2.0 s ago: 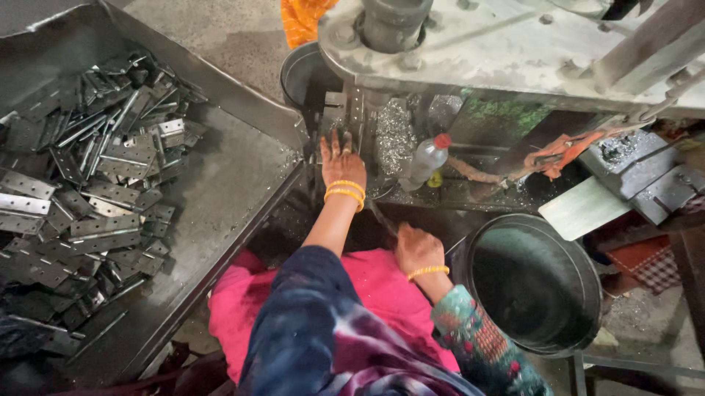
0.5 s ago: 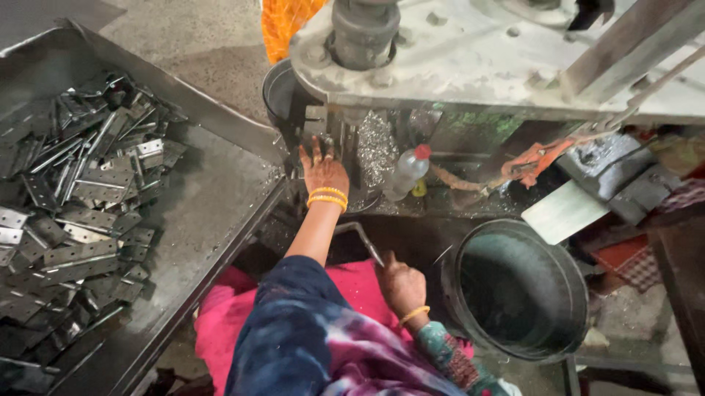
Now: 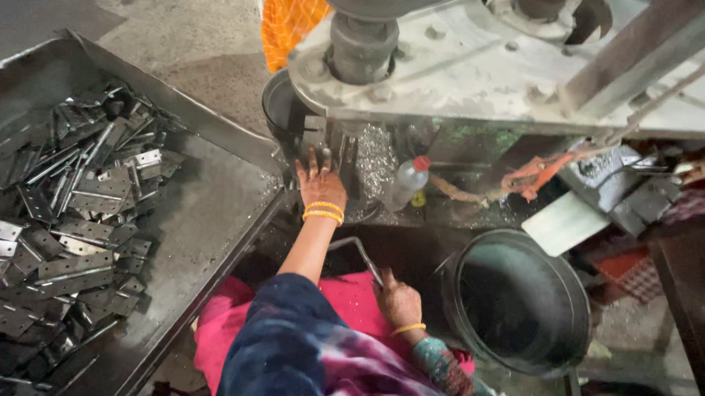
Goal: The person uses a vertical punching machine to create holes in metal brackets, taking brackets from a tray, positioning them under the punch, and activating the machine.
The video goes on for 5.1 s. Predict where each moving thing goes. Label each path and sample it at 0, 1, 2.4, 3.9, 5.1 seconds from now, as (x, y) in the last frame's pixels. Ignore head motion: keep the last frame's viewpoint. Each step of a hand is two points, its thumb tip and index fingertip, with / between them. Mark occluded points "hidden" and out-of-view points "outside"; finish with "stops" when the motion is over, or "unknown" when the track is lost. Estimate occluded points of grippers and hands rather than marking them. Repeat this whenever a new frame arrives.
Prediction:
bent metal lever handle: (368, 261) (367, 231) (365, 241) (375, 249) (374, 213)
dark steel hinge bracket: (334, 152) (329, 200) (331, 158) (335, 145) (335, 145)
left hand: (336, 185)/(333, 165) (342, 227)/(336, 206) (331, 187)/(329, 182) (306, 196)/(303, 176) (130, 234)/(115, 238)
right hand: (374, 284)/(386, 271) (368, 241)/(380, 232) (375, 262)/(385, 254) (378, 266)/(389, 253) (387, 203)/(391, 197)

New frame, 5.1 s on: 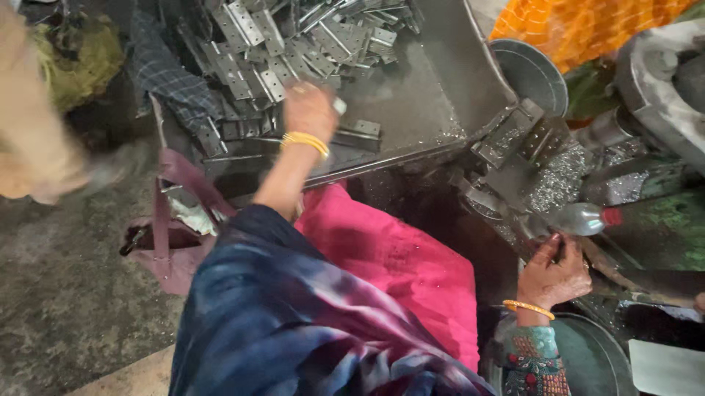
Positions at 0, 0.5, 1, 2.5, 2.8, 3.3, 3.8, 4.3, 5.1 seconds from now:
bent metal lever handle: (531, 233) (523, 237) (524, 236) (505, 248) (493, 247) (476, 251) (474, 256) (470, 253) (462, 262)
dark steel hinge bracket: hidden hidden (310, 112) (490, 173) (494, 184) (513, 162) (518, 165) (518, 159) (518, 158)
shiny silver hinge bracket: hidden hidden (327, 115) (334, 156) stops
left hand: (329, 106)/(316, 101) (299, 84)/(283, 78) (314, 143)/(307, 130) (482, 187)/(486, 180) (498, 216)/(500, 190) (500, 191)/(498, 177) (499, 193)/(497, 177) (502, 187)/(497, 174) (505, 177)/(508, 162)
right hand: (556, 235)/(559, 232) (542, 245)/(548, 246) (538, 247)/(542, 245) (508, 267)/(516, 260) (492, 272)/(501, 272) (466, 271)/(481, 272) (465, 274)/(473, 275) (460, 272)/(474, 272) (451, 281)/(462, 282)

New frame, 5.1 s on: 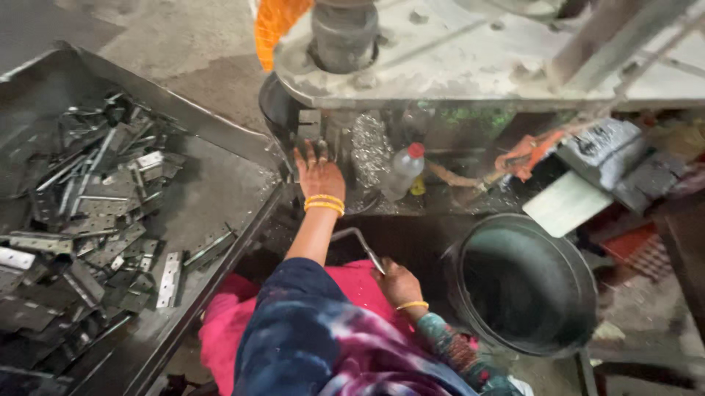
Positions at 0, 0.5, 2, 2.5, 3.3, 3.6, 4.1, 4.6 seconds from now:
bent metal lever handle: (369, 250) (373, 243) (363, 212) (366, 213) (365, 252) (363, 237) stops
dark steel hinge bracket: (332, 144) (331, 125) (324, 179) (327, 163) (325, 161) stops
left hand: (335, 166)/(330, 151) (335, 158)/(335, 142) (332, 204)/(330, 199) (332, 184)/(328, 171) (335, 185)/(322, 175) (332, 185)/(323, 174) (331, 183)/(322, 172) (329, 179)/(323, 163)
right hand: (373, 272)/(383, 264) (376, 263)/(384, 253) (363, 219)/(371, 212) (365, 223)/(376, 215) (373, 273)/(385, 266) (365, 257)/(383, 253) (364, 256)/(385, 249) (370, 261)/(385, 251)

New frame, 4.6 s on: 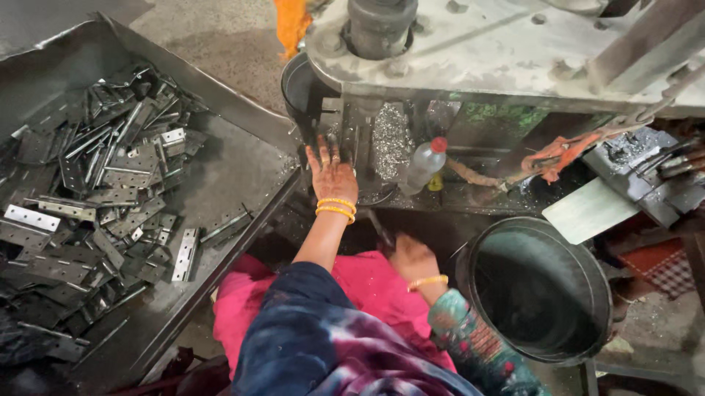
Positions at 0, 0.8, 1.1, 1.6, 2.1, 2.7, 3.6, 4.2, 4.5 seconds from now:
bent metal lever handle: (379, 228) (383, 243) (382, 245) (381, 234) (381, 242) (370, 220) (368, 213) (369, 218) (371, 222)
dark steel hinge bracket: (348, 145) (348, 139) (346, 139) (352, 123) (354, 124) (350, 133) stops
dark steel hinge bracket: (226, 227) (226, 227) (226, 227) (226, 227) (226, 227) (221, 224) (228, 221) (201, 220) (199, 233)
left hand: (349, 168)/(343, 151) (348, 167)/(340, 161) (347, 164)/(341, 154) (348, 150)/(340, 142) (348, 149)/(341, 137) (239, 234)/(213, 213) (232, 236)/(217, 217) (203, 243)/(192, 225) (204, 247)/(184, 229)
right hand: (381, 252)/(397, 243) (385, 265)/(398, 257) (384, 267)/(397, 261) (383, 257)/(395, 249) (382, 269)/(394, 261) (385, 219)/(391, 215) (390, 215)/(394, 211) (387, 224)/(392, 218) (388, 231)/(392, 225)

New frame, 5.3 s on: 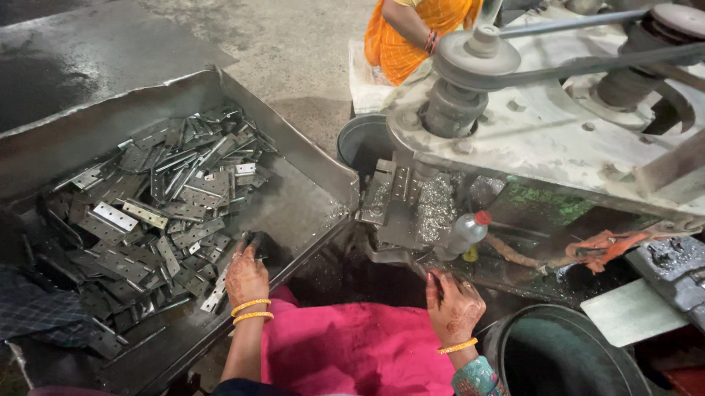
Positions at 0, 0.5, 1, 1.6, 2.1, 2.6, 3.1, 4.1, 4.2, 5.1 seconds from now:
bent metal lever handle: (416, 265) (414, 268) (416, 269) (417, 270) (415, 271) (419, 273) (421, 275) (422, 279) (419, 278) (418, 274)
dark steel hinge bracket: (253, 245) (263, 247) (263, 246) (263, 247) (263, 246) (266, 245) (263, 241) (397, 216) (395, 215) (399, 206)
left hand: (257, 261)/(255, 241) (265, 267)/(261, 250) (262, 265)/(260, 248) (263, 266)/(261, 247) (265, 264)/(262, 245) (265, 264)/(265, 245) (264, 261)/(265, 244) (408, 246)/(405, 225) (402, 240)/(399, 230) (399, 233)/(395, 222)
right hand: (431, 277)/(435, 272) (429, 281)/(433, 277) (431, 282)/(434, 278) (431, 283)/(435, 279) (431, 284)/(436, 279) (433, 288)/(437, 283) (433, 291)/(438, 286) (422, 299)/(435, 280) (419, 299)/(433, 279) (415, 299)/(429, 285)

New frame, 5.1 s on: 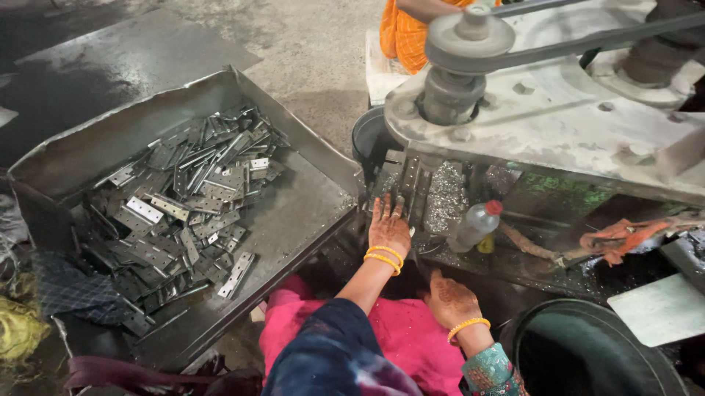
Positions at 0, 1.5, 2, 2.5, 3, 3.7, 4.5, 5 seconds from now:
bent metal lever handle: (425, 270) (420, 281) (419, 282) (423, 289) (425, 250) (423, 247) (422, 281) (422, 277)
dark steel hinge bracket: (405, 201) (407, 179) (406, 172) (417, 171) (387, 220) (398, 200) (404, 193) (407, 179)
left hand: (404, 228)/(402, 217) (408, 205)/(404, 191) (405, 194)/(406, 180) (408, 196)/(405, 186) (395, 242)/(399, 226) (403, 225)/(399, 217) (406, 214)/(397, 198) (410, 203)/(402, 192)
right hand: (421, 294)/(437, 281) (424, 301)/(433, 289) (424, 304)/(436, 295) (426, 307)/(438, 303) (425, 258)/(435, 250) (421, 255)/(434, 250) (420, 302)/(434, 289) (422, 297)/(433, 291)

